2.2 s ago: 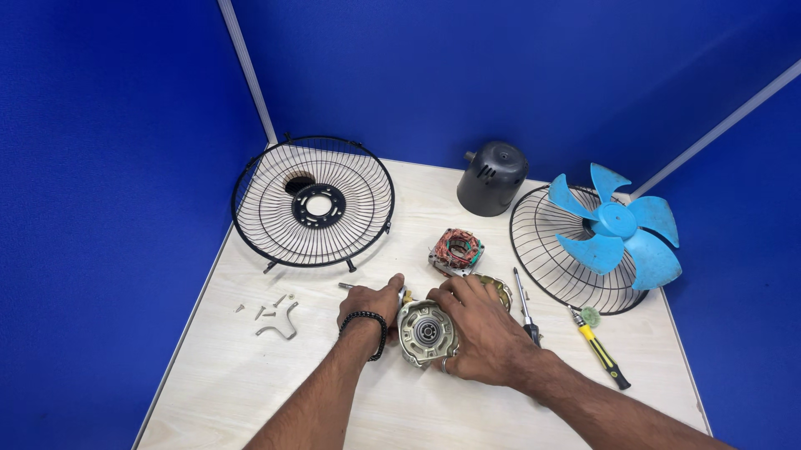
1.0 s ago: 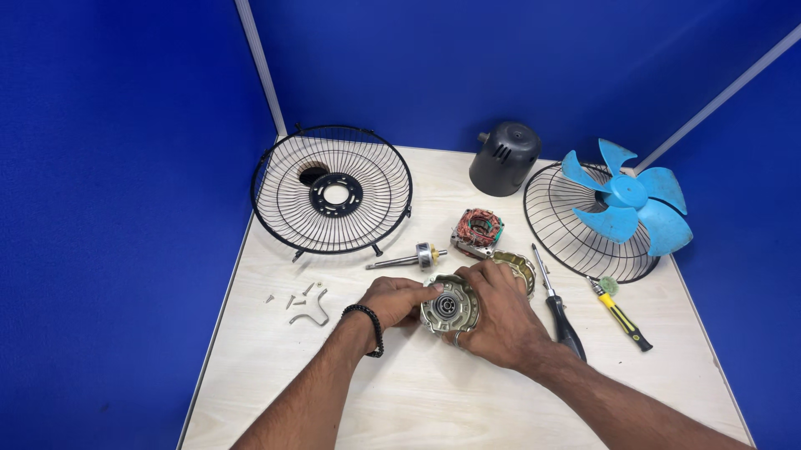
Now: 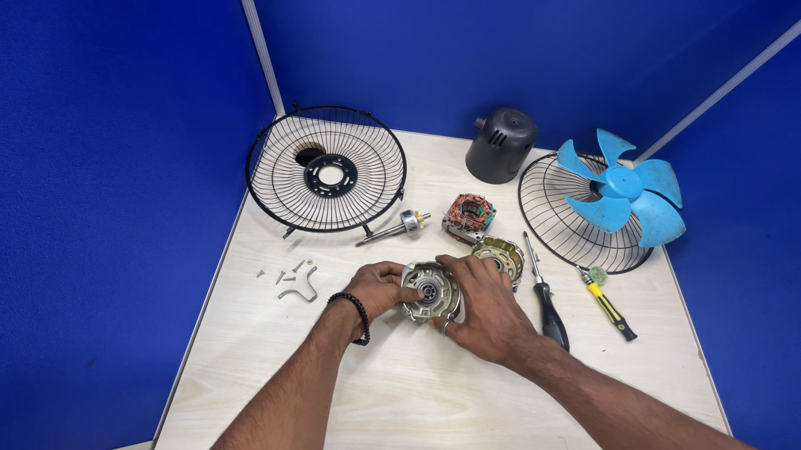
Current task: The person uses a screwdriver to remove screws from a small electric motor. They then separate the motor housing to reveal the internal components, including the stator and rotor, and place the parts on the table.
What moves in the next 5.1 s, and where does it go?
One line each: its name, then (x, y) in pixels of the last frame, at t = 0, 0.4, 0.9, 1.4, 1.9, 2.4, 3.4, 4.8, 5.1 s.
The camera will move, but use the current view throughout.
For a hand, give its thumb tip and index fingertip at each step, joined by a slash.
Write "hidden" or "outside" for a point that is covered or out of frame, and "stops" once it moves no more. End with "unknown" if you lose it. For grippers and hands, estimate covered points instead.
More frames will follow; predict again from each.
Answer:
metal rotor with shaft: (408, 222) (408, 222) (408, 222) (408, 222) (408, 222) (408, 222) (419, 241) (468, 230) (477, 230)
small yellow plastic shaft spacer: (421, 219) (421, 219) (421, 219) (421, 219) (421, 219) (421, 219) (432, 240) (484, 232) (497, 234)
left hand: (421, 297)/(412, 278) (424, 300)/(411, 278) (423, 298)/(414, 284) (427, 300)/(420, 282) (427, 299)/(414, 284) (424, 303)/(406, 284) (418, 290)/(407, 258) (454, 220)/(451, 228) (468, 229)/(445, 226)
right hand: (434, 328)/(440, 258) (432, 328)/(431, 261) (438, 312)/(437, 268) (447, 295)/(447, 275) (488, 297)/(475, 293) (510, 299)/(503, 283) (434, 259)/(438, 250) (482, 245)/(481, 238) (482, 248)/(483, 234)

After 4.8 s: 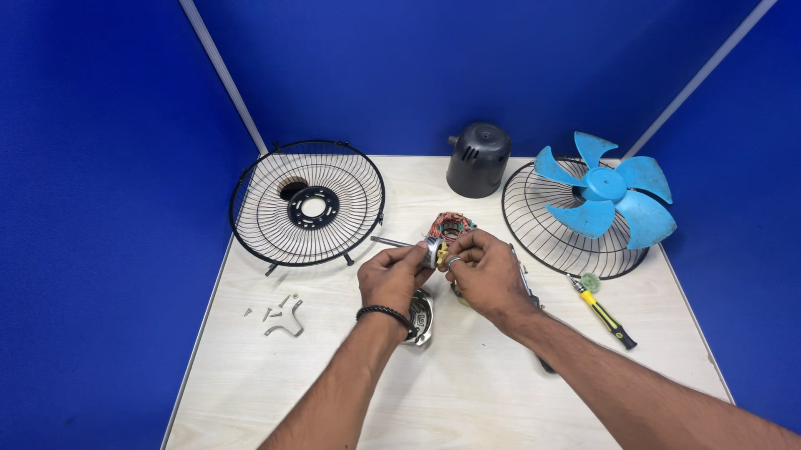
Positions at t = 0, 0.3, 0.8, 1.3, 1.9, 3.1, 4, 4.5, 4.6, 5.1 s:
left hand: (422, 241)/(423, 249) (437, 249)/(417, 247) (427, 244)/(406, 250) (429, 238)/(407, 253) (430, 237)/(407, 251) (428, 236)/(408, 250) (417, 233)/(412, 249) (422, 236)/(418, 249) (422, 236)/(419, 248) (422, 236)/(424, 244)
right hand: (452, 263)/(452, 256) (452, 267)/(454, 252) (437, 271)/(440, 258) (441, 268)/(434, 251) (444, 274)/(445, 244) (432, 264)/(439, 257) (419, 268)/(432, 251) (421, 268)/(432, 258) (424, 269)/(435, 259) (441, 259)/(441, 253)

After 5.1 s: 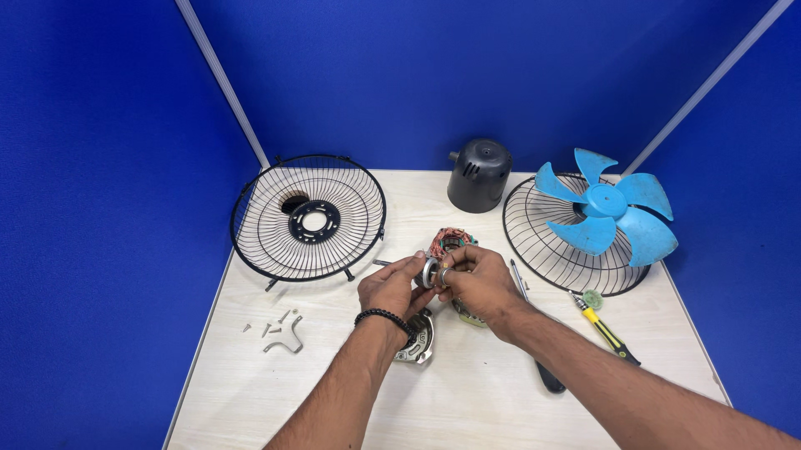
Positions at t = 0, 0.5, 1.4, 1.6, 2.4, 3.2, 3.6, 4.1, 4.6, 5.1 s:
metal rotor with shaft: (428, 273) (420, 272) (387, 277) (392, 274) (423, 252) (425, 263) (432, 262) (429, 267) (438, 291) (447, 301)
small yellow plastic shaft spacer: hidden hidden hidden hidden (440, 257) (436, 262) (448, 265) (451, 281) (454, 297) (457, 311)
left hand: (423, 255)/(425, 262) (417, 265)/(417, 259) (394, 270)/(391, 265) (390, 264)/(395, 266) (411, 240)/(421, 240) (427, 249)/(432, 253) (437, 253)/(444, 255) (444, 265)/(444, 262) (460, 299)/(443, 282) (459, 293)/(453, 290)
right hand: (441, 278)/(441, 272) (463, 271)/(467, 269) (495, 295)/(495, 283) (496, 292)/(498, 282) (455, 265)/(446, 253) (443, 270)/(446, 255) (447, 275)/(453, 263) (447, 290)/(455, 263) (460, 326)/(460, 287) (452, 331)/(466, 299)

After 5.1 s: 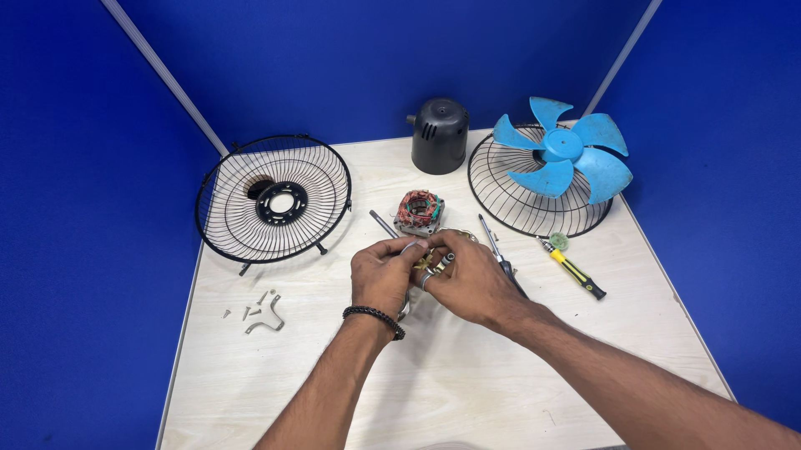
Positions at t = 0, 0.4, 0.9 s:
silver motor end housing: (404, 307) (404, 307) (382, 296)
metal rotor with shaft: (414, 254) (429, 263) (443, 284)
left hand: (424, 244)/(419, 244) (435, 266)/(439, 252) (397, 291)/(376, 262)
right hand: (421, 281)/(433, 251) (441, 291)/(447, 265) (434, 289)/(449, 284)

